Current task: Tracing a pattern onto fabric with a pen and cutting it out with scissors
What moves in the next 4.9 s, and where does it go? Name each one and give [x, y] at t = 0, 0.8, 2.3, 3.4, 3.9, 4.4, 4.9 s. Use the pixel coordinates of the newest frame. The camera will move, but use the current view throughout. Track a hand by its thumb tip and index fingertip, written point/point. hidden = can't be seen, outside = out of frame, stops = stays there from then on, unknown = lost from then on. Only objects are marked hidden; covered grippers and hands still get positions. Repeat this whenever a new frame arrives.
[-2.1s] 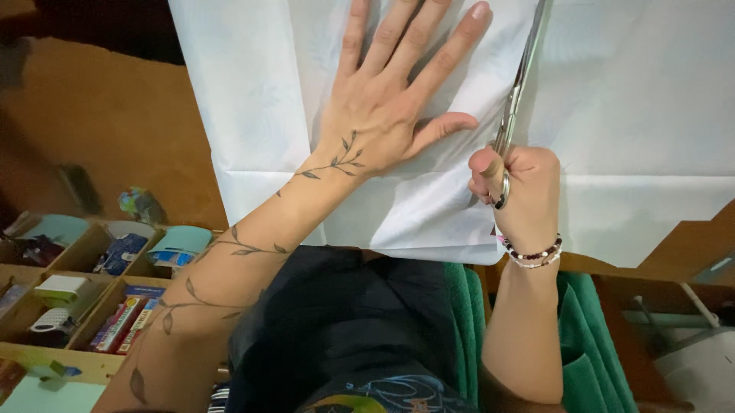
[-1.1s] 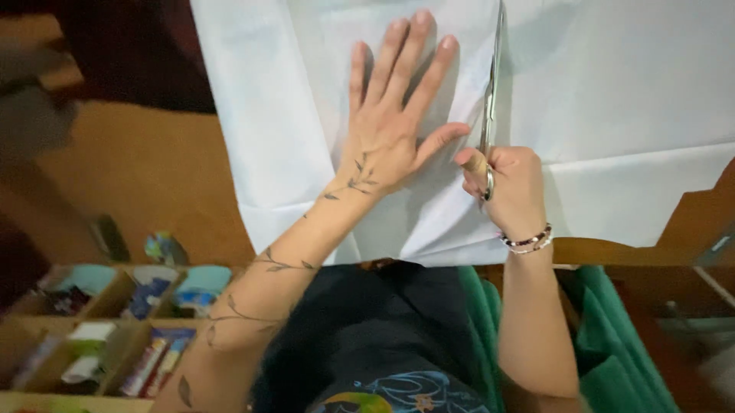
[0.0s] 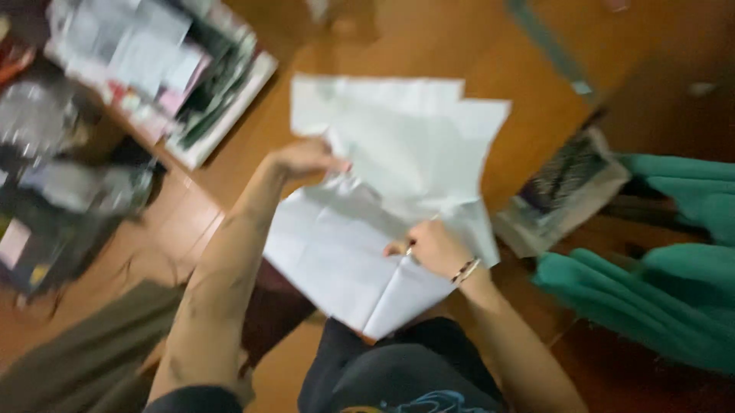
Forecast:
metal scissors: [411, 244] [386, 351] [372, 370] [348, 395] outside outside outside
white fabric piece: [385, 195] [361, 266] [283, 278] [284, 312] [299, 348] [298, 380] [299, 385]
left hand: [358, 162]/[347, 166] [338, 294]/[352, 250] [307, 317]/[322, 286] [298, 352]/[306, 328] [304, 389]/[320, 355] outside/[321, 383] outside/[321, 396]
right hand: [401, 246]/[409, 254] [362, 373]/[371, 392] outside outside outside outside outside

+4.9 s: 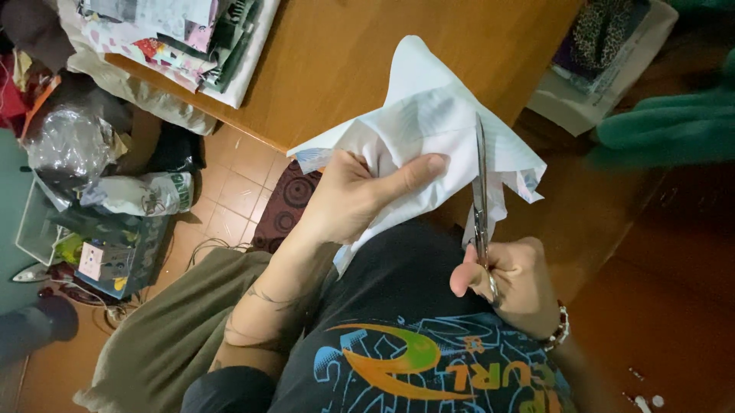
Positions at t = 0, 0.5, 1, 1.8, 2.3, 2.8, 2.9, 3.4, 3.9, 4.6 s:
metal scissors: [480, 216] [494, 235] [476, 237] [482, 268] [535, 293] [544, 287] [541, 286] [524, 286] [506, 283] [508, 270]
white fabric piece: [423, 135] [409, 145] [412, 158] [399, 190] [378, 223] [374, 221] [374, 221] [367, 231] [359, 226] [346, 235]
left hand: [438, 165]/[443, 147] [426, 191]/[415, 180] [419, 212]/[405, 201] [387, 243]/[391, 212] [363, 291]/[378, 256] [359, 292]/[372, 257] [360, 290]/[374, 257] [362, 294]/[295, 262] [349, 302]/[335, 264] [357, 213]/[308, 249]
right hand: [450, 268]/[489, 290] [497, 313]/[510, 315] [465, 326]/[492, 308] [494, 360]/[525, 340] [567, 411]/[621, 367] [573, 382]/[620, 377] [562, 374]/[621, 361] [589, 412]/[614, 327] [552, 390]/[586, 318] [536, 367]/[575, 335]

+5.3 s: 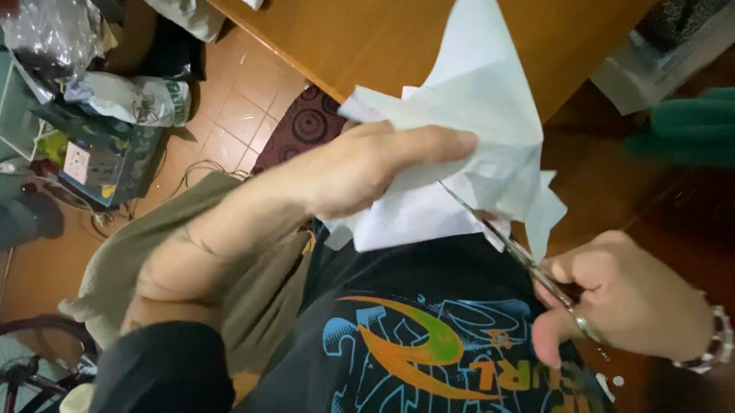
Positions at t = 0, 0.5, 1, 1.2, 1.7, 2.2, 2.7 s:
metal scissors: [523, 258] [533, 261] [526, 261] [539, 259] [526, 239] [513, 224] [519, 213]
white fabric piece: [465, 166] [462, 184] [471, 179] [472, 164] [485, 120] [486, 118] [474, 120]
left hand: [466, 141]/[461, 189] [498, 155]/[445, 214] [491, 156]/[466, 204] [480, 136]/[463, 194] [487, 173]/[499, 152] [485, 172]/[483, 192] [485, 170]/[455, 209]
right hand: [530, 359]/[593, 307] [550, 375]/[603, 324] [537, 360]/[593, 319] [542, 345]/[584, 321] [504, 331]/[540, 310] [471, 280]/[562, 289] [479, 294]/[552, 291]

